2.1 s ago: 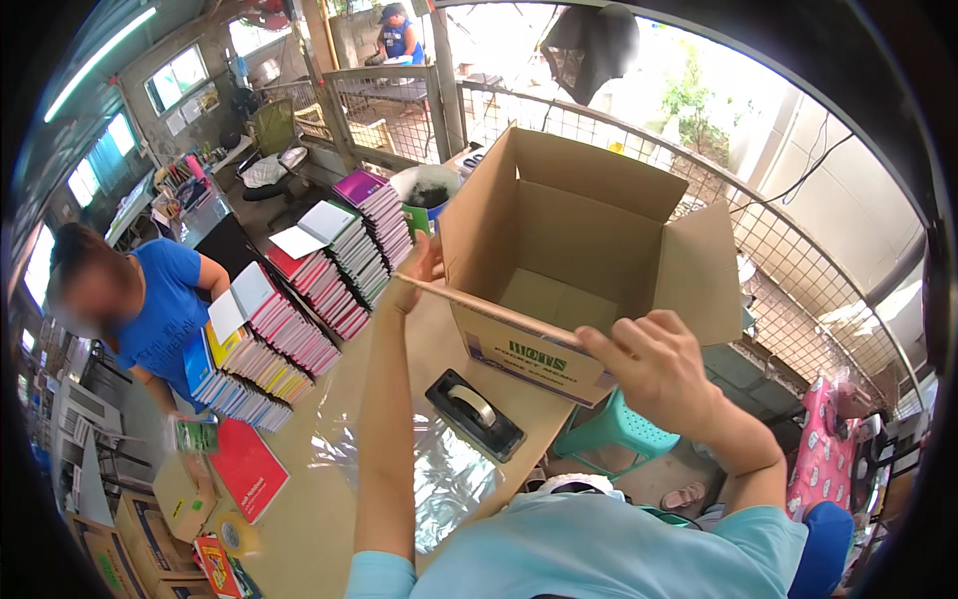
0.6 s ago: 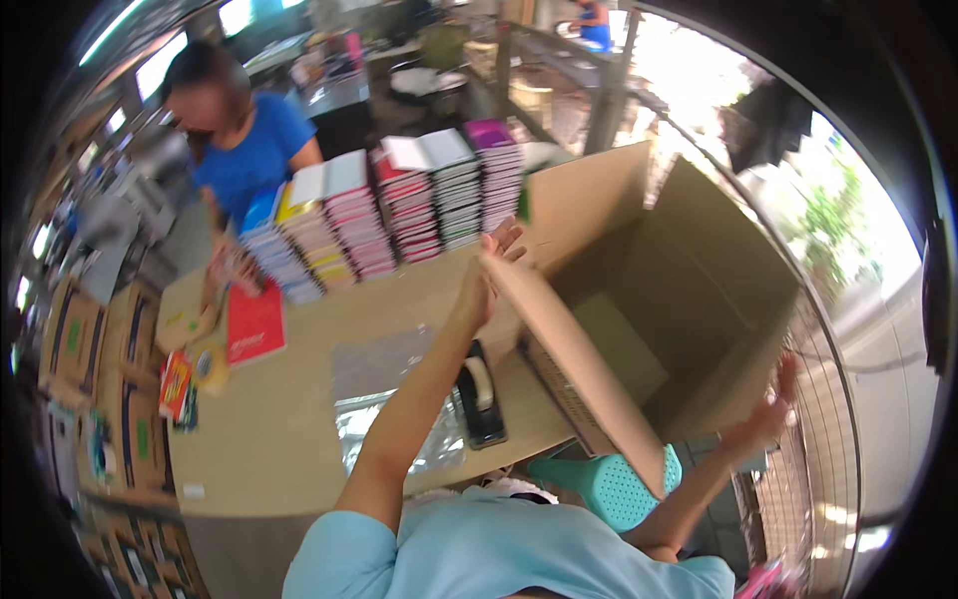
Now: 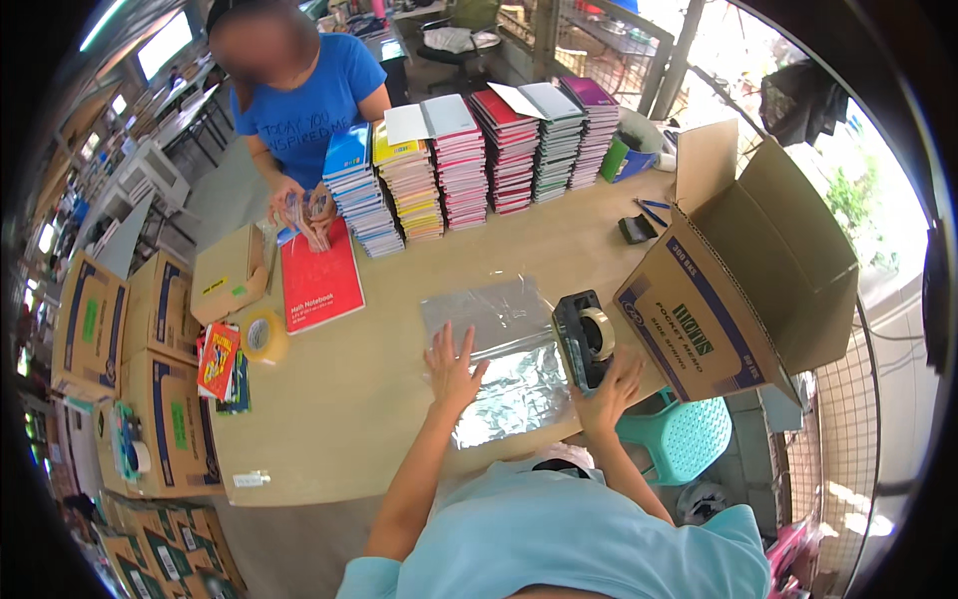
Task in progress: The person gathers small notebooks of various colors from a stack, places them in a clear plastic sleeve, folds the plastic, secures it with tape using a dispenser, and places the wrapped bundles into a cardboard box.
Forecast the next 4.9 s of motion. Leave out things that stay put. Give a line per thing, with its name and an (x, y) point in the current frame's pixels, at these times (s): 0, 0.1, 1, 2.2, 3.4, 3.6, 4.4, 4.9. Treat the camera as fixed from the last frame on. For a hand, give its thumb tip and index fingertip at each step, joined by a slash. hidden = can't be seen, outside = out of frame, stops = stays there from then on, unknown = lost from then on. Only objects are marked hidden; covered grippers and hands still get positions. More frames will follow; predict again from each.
open cardboard box: (733, 277) (733, 277) (733, 277) (733, 277) (732, 273) (720, 260) (707, 211) (707, 211)
black tape dispenser: (584, 338) (586, 335) (581, 313) stops
left hand: (489, 365)/(475, 331) (498, 341)/(488, 307) (490, 434)/(485, 398) (470, 429)/(455, 399) (473, 432)/(451, 394) (477, 433)/(452, 396) (466, 284)/(429, 248) (392, 345)/(349, 325)
right hand: (576, 389)/(619, 348) (581, 380)/(634, 345) (531, 400)/(524, 364) (538, 421)/(543, 377) (685, 379)/(717, 375) (666, 368)/(698, 364) (406, 135)/(421, 108) (432, 102)/(429, 93)

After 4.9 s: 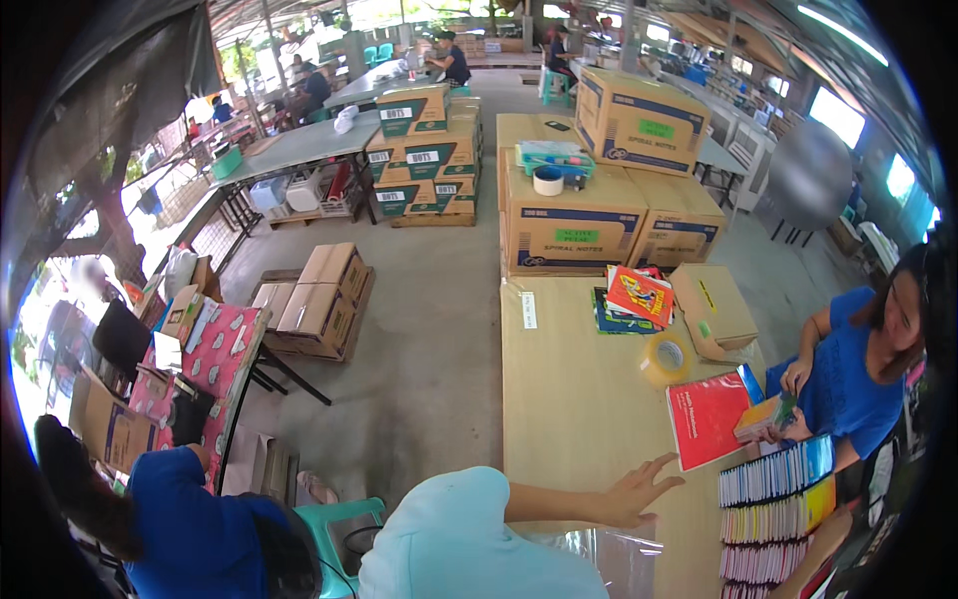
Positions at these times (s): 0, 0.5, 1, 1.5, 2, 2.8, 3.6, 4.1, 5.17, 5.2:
bunch of small notebooks with blue outer cover: (817, 457) (817, 457) (817, 457) (817, 457) (817, 457) (820, 456) (840, 443) (809, 456) (796, 504) (796, 505)
small yellow notebook: hidden hidden (830, 512) (830, 512) (830, 512) (830, 512) (830, 512) (823, 498) (805, 511) (804, 512)
left hand: (652, 514)/(682, 479) (622, 493)/(645, 458) (617, 511)/(643, 480) (622, 506)/(647, 474) (636, 494)/(665, 466) (808, 436)/(806, 419) (838, 424)/(836, 410) (810, 438)/(810, 436) (801, 483)/(802, 491) (802, 484)/(803, 492)
right hand: (835, 515)/(842, 508) (812, 551)/(822, 541) (790, 588)/(802, 575) (803, 561)/(820, 558) unknown

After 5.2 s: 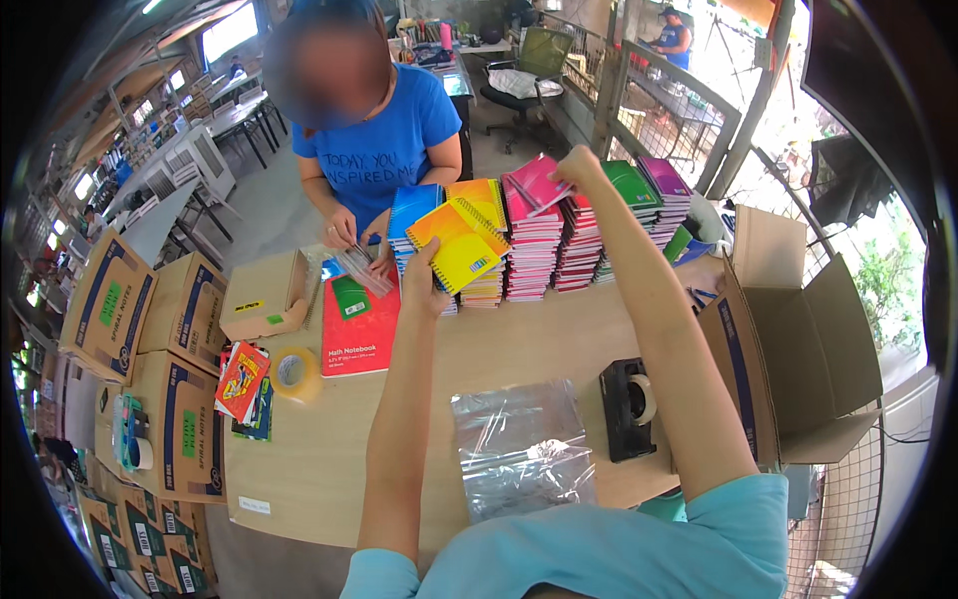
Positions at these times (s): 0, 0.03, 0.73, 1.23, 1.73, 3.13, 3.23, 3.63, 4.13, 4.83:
bunch of small notebooks with blue outer cover: (452, 250) (452, 251) (501, 246) (497, 254) (500, 257) (527, 293) (532, 299) (551, 336) (542, 325) (532, 424)
small yellow notebook: (458, 246) (458, 247) (534, 261) (537, 267) (535, 273) hidden hidden hidden hidden hidden
small pink notebook: (539, 184) (544, 180) (501, 234) (494, 245) (496, 248) (531, 242) (545, 249) (588, 311) (563, 274) hidden
small red notebook: hidden hidden (586, 183) (574, 186) (580, 167) (534, 293) (535, 303) (555, 378) (555, 371) (535, 472)
small green notebook: (632, 184) (632, 184) (632, 184) (632, 184) (632, 184) (650, 180) (623, 158) (563, 317) (547, 309) hidden
small purple notebook: (665, 177) (665, 177) (665, 177) (665, 177) (665, 177) (665, 177) (665, 177) (665, 177) (657, 168) (528, 420)
left hand: (435, 236)/(448, 229) (436, 235)/(449, 229) (475, 232)/(487, 222) (473, 242)/(488, 236) (478, 246)/(491, 239) (510, 276)/(517, 267) (512, 283)/(522, 279) (525, 311)/(537, 311) (529, 318)/(529, 305) (493, 408)/(513, 400)
right hand: (548, 178)/(558, 177) (551, 175)/(562, 173) (586, 186)/(598, 174) (578, 199)/(602, 177) (591, 170)/(610, 157) (669, 187)/(670, 173) (652, 193)/(652, 178) (595, 271)/(583, 268) (667, 181)/(686, 176) (519, 390)/(508, 363)

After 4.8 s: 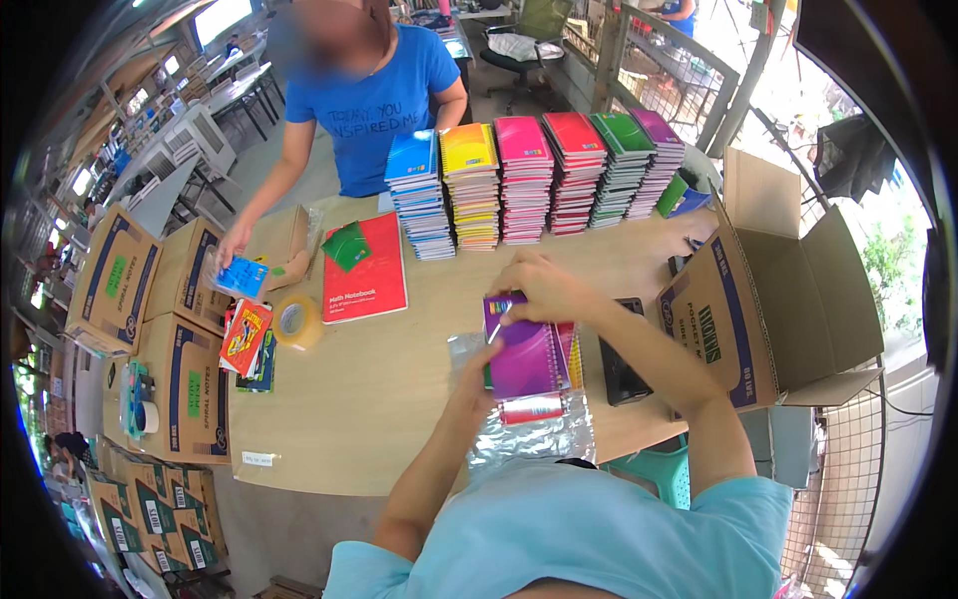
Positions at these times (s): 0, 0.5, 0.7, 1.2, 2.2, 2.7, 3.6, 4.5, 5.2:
bunch of small notebooks with blue outer cover: (528, 356) (572, 442) (582, 431) (515, 390) (524, 396) (525, 391) stops
left hand: (490, 339)/(511, 335) (523, 464)/(595, 459) (543, 433)/(585, 409) (526, 413)/(490, 356) (535, 426)/(494, 368) (534, 416)/(503, 370) (534, 414)/(510, 370) (525, 408)/(506, 376) (523, 417)/(500, 377)
right hand: (514, 318)/(503, 291) (603, 371)/(545, 395) (607, 406)/(573, 383) (516, 412)/(544, 341) (521, 428)/(538, 370) (515, 421)/(540, 358) (515, 423)/(540, 367) stops

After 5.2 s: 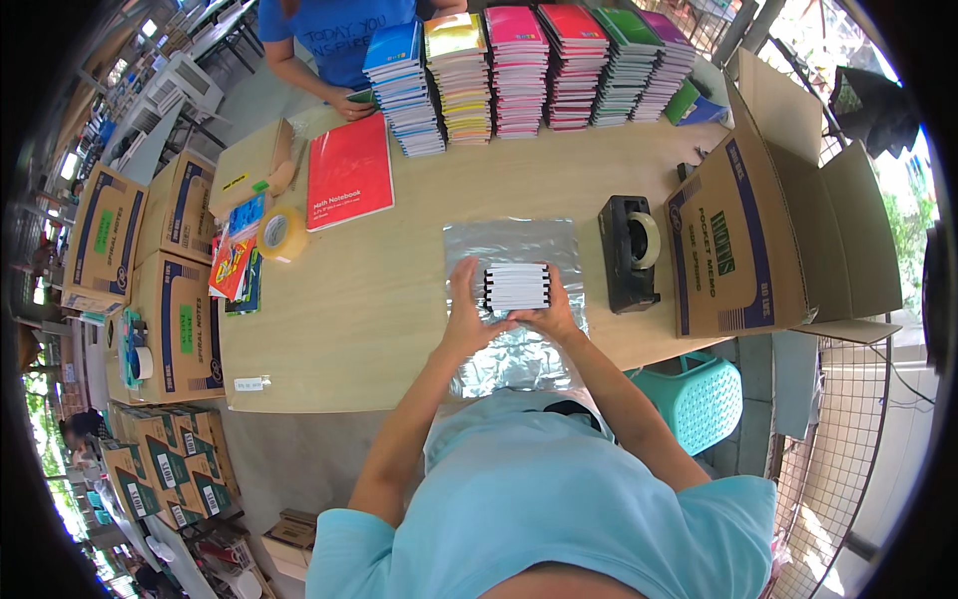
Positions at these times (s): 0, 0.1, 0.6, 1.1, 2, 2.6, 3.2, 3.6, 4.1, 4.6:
bunch of small notebooks with blue outer cover: (516, 286) (518, 287) (516, 289) (514, 289) (515, 287) (514, 287) (491, 286) (475, 274) (434, 267) (444, 269)
small purple notebook: hidden hidden hidden hidden hidden hidden (507, 246) (544, 241) (635, 123) (678, 31)
left hand: (515, 319)/(488, 273) (506, 326)/(474, 284) (496, 339)/(483, 310) (502, 344)/(480, 292) (489, 337)/(482, 298) (491, 324)/(478, 275) (478, 280)/(485, 265) (452, 266)/(486, 253) (431, 247)/(468, 233) (425, 254)/(468, 241)
right hand: (505, 321)/(533, 264) (506, 320)/(536, 265) (504, 321)/(533, 266) (504, 319)/(534, 265) (504, 320)/(533, 264) (505, 319)/(534, 264) (517, 280)/(526, 252) (574, 241)/(569, 227) (659, 129)/(660, 122) (696, 28)/(702, 28)

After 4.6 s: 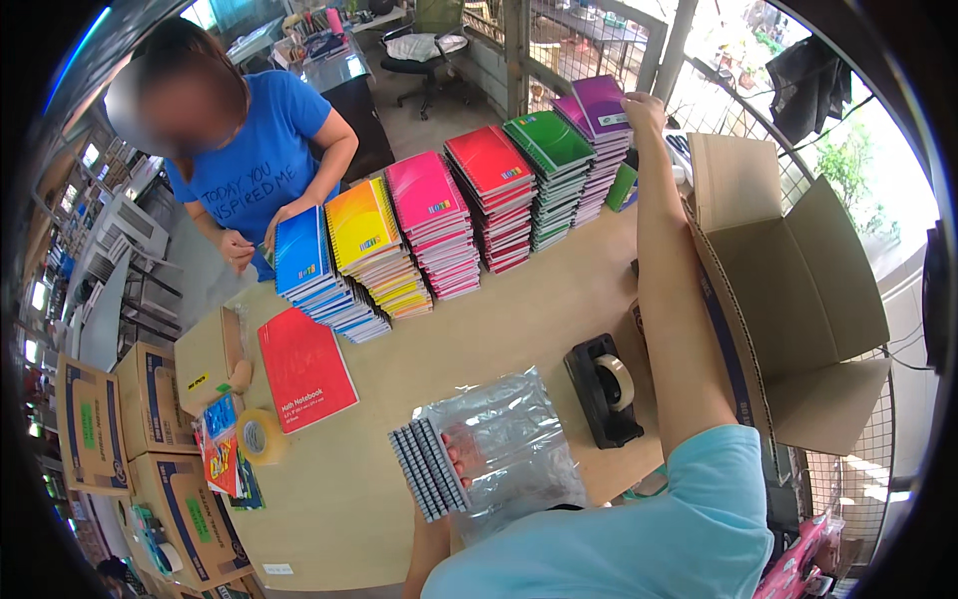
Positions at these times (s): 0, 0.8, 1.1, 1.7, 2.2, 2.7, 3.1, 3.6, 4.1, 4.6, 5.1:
bunch of small notebooks with blue outer cover: (430, 469) (447, 445) (486, 465) (513, 500) (495, 496) (439, 527) (480, 507) (510, 483) (512, 488) (513, 464) (500, 460)
small purple notebook: (452, 461) hidden hidden hidden (524, 479) (539, 483) (502, 481) hidden hidden hidden hidden
left hand: (407, 458)/(444, 437) (422, 454)/(441, 425) (505, 486)/(457, 450) (516, 516)/(488, 493) (466, 490)/(491, 476) (441, 504)/(452, 503) (470, 513)/(460, 472) (526, 509)/(485, 465) (524, 503)/(493, 470) (474, 499)/(439, 464) (472, 503)/(423, 465)
right hand: (622, 99)/(627, 95) (523, 324)/(531, 270) (499, 494)/(498, 433) (533, 516)/(524, 478) (517, 481)/(519, 470) (551, 463)/(549, 455) (507, 504)/(504, 473) (517, 519)/(514, 452) (510, 518)/(520, 463) (508, 477)/(495, 432) (489, 479)/(479, 443)

